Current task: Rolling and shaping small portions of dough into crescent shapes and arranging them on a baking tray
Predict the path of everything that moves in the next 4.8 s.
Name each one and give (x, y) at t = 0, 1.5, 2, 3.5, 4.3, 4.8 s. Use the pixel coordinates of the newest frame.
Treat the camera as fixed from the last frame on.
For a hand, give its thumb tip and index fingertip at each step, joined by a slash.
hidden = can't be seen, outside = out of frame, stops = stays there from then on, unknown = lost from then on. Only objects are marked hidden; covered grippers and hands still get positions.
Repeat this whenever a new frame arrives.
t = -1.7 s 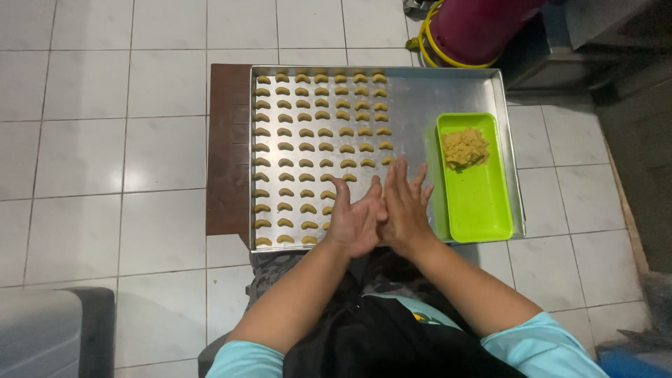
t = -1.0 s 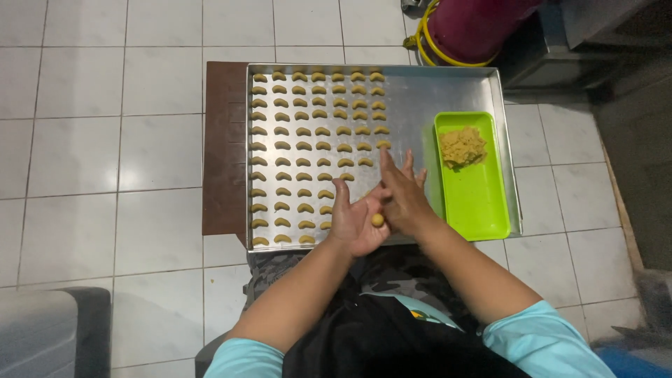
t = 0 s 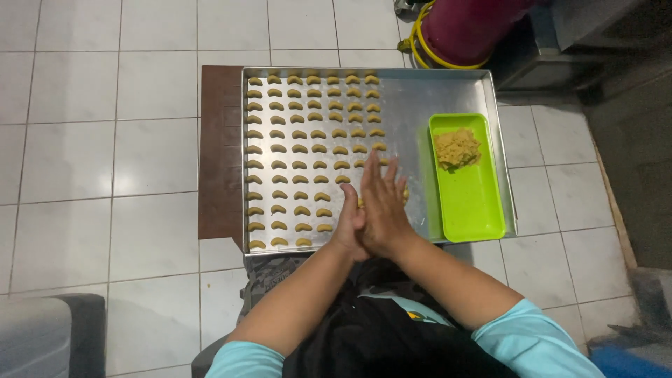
small yellow dough piece: hidden hidden hidden hidden (364, 206) (363, 225)
left hand: (341, 173)/(395, 179) (336, 174)/(383, 169) (332, 174)/(380, 171) (330, 178)/(384, 163) (335, 177)/(373, 167) (348, 183)/(368, 178)
right hand: (348, 222)/(368, 162) (343, 242)/(356, 179) (345, 250)/(354, 183) (376, 186)/(392, 150) (374, 213)/(378, 191) (360, 229)/(359, 219)

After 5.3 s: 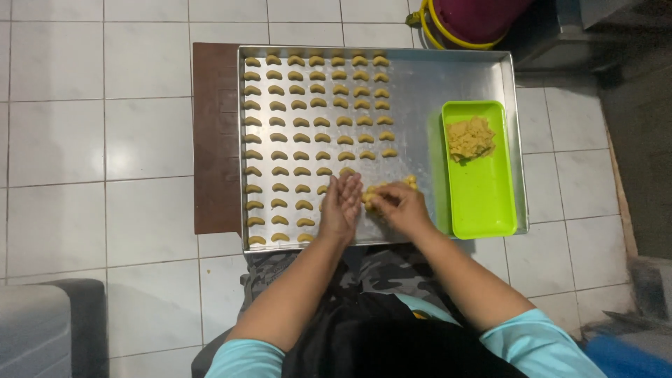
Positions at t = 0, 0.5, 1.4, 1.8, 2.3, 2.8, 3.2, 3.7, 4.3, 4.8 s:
small yellow dough piece: (368, 196) (365, 168) stops
left hand: (329, 175)/(348, 171) (303, 161)/(319, 155) (348, 169)/(368, 167) (335, 166)/(398, 168) (324, 180)/(388, 169) (320, 187)/(386, 181) (338, 178)/(390, 177) (326, 184)/(390, 171) (325, 188)/(392, 163) (329, 185)/(392, 174)
right hand: (372, 198)/(374, 190) (367, 171)/(370, 164) (368, 209)/(369, 198) (361, 208)/(356, 157) (344, 279)/(352, 195) (349, 273)/(359, 195) (343, 275)/(358, 193) (353, 271)/(367, 189) (376, 208)/(401, 144) (369, 198)/(399, 142)

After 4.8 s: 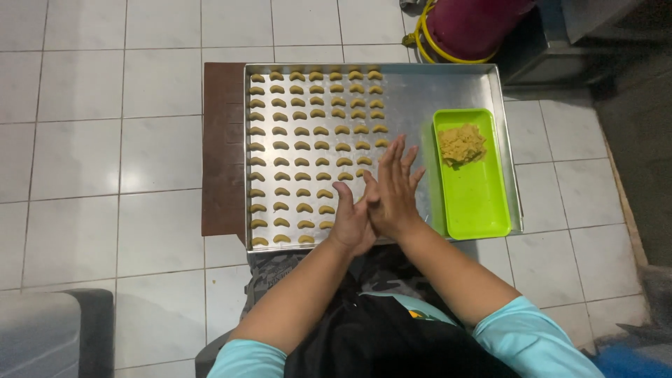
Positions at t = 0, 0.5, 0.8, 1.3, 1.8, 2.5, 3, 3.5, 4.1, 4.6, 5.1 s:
small yellow dough piece: hidden hidden hidden hidden (374, 194) (388, 170) (401, 100) (391, 79) stops
left hand: (327, 183)/(386, 174) (324, 174)/(387, 160) (327, 178)/(387, 175) (334, 173)/(395, 170) (343, 170)/(385, 163) (370, 148)/(385, 148) (356, 143)/(362, 139) (354, 147)/(360, 141) (349, 147)/(354, 141) (356, 155)/(361, 147) (367, 158)/(369, 149)
right hand: (364, 195)/(392, 144) (358, 201)/(382, 149) (361, 186)/(388, 148) (353, 194)/(385, 142) (370, 204)/(373, 184) (380, 182)/(382, 172) (401, 109)/(403, 100) (396, 85)/(396, 78) (402, 135)/(399, 125) (408, 199)/(397, 187) (408, 191)/(402, 187)

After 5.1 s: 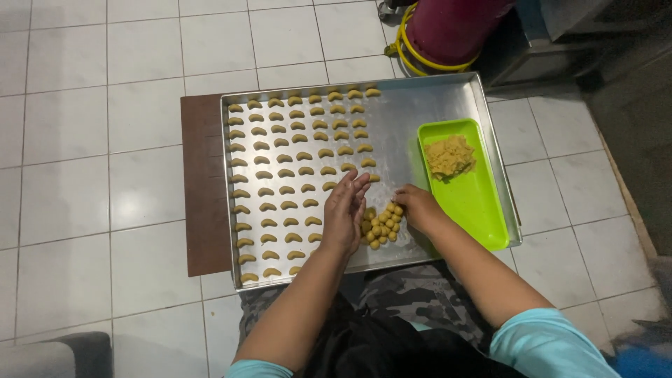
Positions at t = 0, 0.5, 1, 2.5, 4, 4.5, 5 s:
left hand: (351, 182)/(354, 171) (343, 181)/(351, 169) (348, 183)/(359, 172) (319, 188)/(378, 180) (321, 202)/(371, 219) (321, 187)/(393, 188) (321, 179)/(380, 176)
right hand: (400, 206)/(393, 203) (401, 204)/(395, 204) (387, 206)/(388, 188) (338, 268)/(343, 198) (354, 216)/(377, 158) (338, 232)/(353, 168) (330, 237)/(334, 182)

